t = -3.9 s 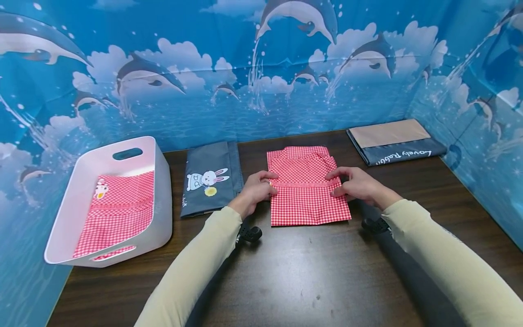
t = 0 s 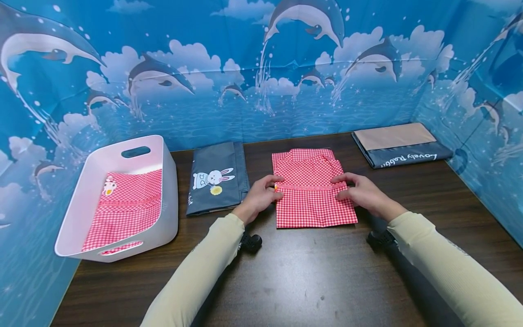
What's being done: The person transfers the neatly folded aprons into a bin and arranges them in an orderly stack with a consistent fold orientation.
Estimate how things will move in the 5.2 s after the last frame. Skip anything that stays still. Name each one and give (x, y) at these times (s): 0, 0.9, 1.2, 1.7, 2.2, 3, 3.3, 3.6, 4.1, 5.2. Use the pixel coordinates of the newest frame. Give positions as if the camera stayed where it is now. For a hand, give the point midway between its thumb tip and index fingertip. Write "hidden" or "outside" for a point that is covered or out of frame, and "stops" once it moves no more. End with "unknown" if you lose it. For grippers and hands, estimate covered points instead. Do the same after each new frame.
folded red gingham apron: (311, 186) (311, 187) (311, 187) (311, 186) (291, 155) (284, 138) (281, 131) (268, 135) (228, 144) (145, 168)
left hand: (278, 186) (278, 186) (278, 186) (276, 184) (253, 152) (242, 136) (238, 126) (226, 129) (187, 137) (102, 161)
right hand: (327, 187) (326, 187) (327, 187) (326, 185) (311, 156) (305, 137) (303, 131) (290, 134) (251, 142) (170, 166)

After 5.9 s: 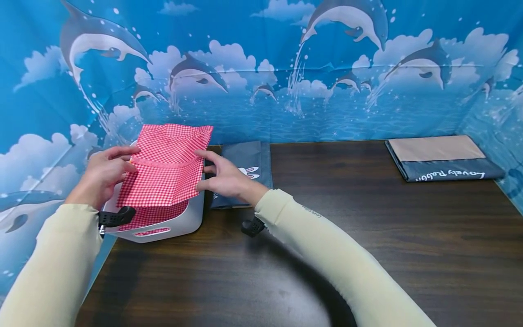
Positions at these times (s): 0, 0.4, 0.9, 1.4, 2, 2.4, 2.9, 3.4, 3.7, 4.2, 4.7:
folded red gingham apron: (167, 164) (156, 166) (147, 169) (143, 168) (135, 169) (136, 171) stops
left hand: (128, 157) (118, 159) (111, 161) (108, 162) unknown
right hand: (188, 168) (178, 170) (170, 173) (168, 175) (166, 176) (167, 177) stops

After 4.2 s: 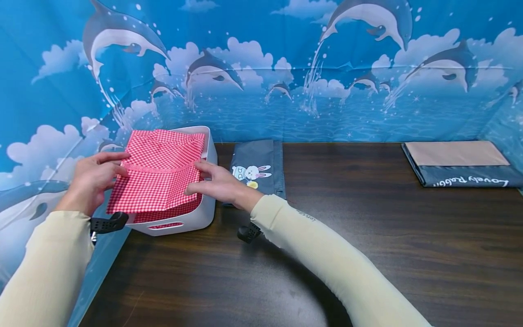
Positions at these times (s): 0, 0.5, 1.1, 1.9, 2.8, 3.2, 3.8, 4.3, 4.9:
folded red gingham apron: (159, 170) (162, 171) (160, 170) (197, 196) stops
folded gray apron with bunny picture: (254, 173) (254, 173) (254, 173) (254, 173) (254, 173) (257, 173) (263, 175) (277, 180) (278, 180)
left hand: (119, 160) (120, 161) (119, 161) (121, 162) (188, 160) (200, 167) (201, 170) stops
right hand: (184, 175) (185, 176) (185, 176) (199, 178) (270, 186) (270, 199) (279, 197) (291, 196) (268, 197)

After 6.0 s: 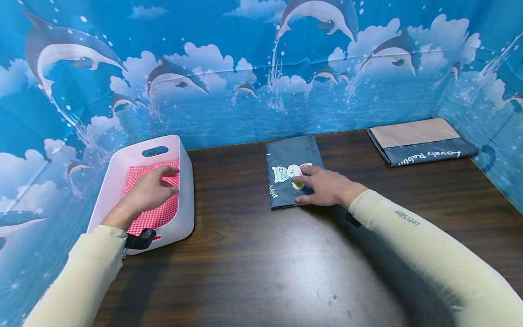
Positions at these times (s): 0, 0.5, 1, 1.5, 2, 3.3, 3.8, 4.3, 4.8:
folded gray apron with bunny picture: (296, 171) (295, 171) (297, 176) stops
right hand: (288, 189) (282, 183) (284, 189) (284, 189) (285, 191) (315, 173) (313, 179) (312, 169) (302, 169)

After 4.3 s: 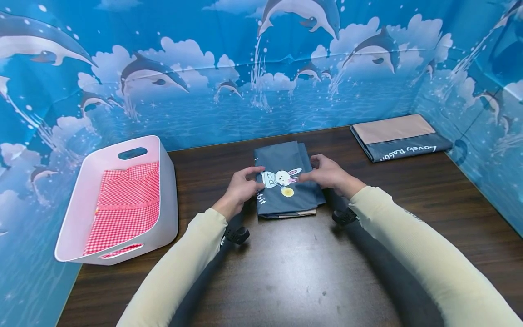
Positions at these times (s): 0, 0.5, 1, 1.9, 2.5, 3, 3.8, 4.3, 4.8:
right hand: (298, 168) (288, 168) (293, 180) stops

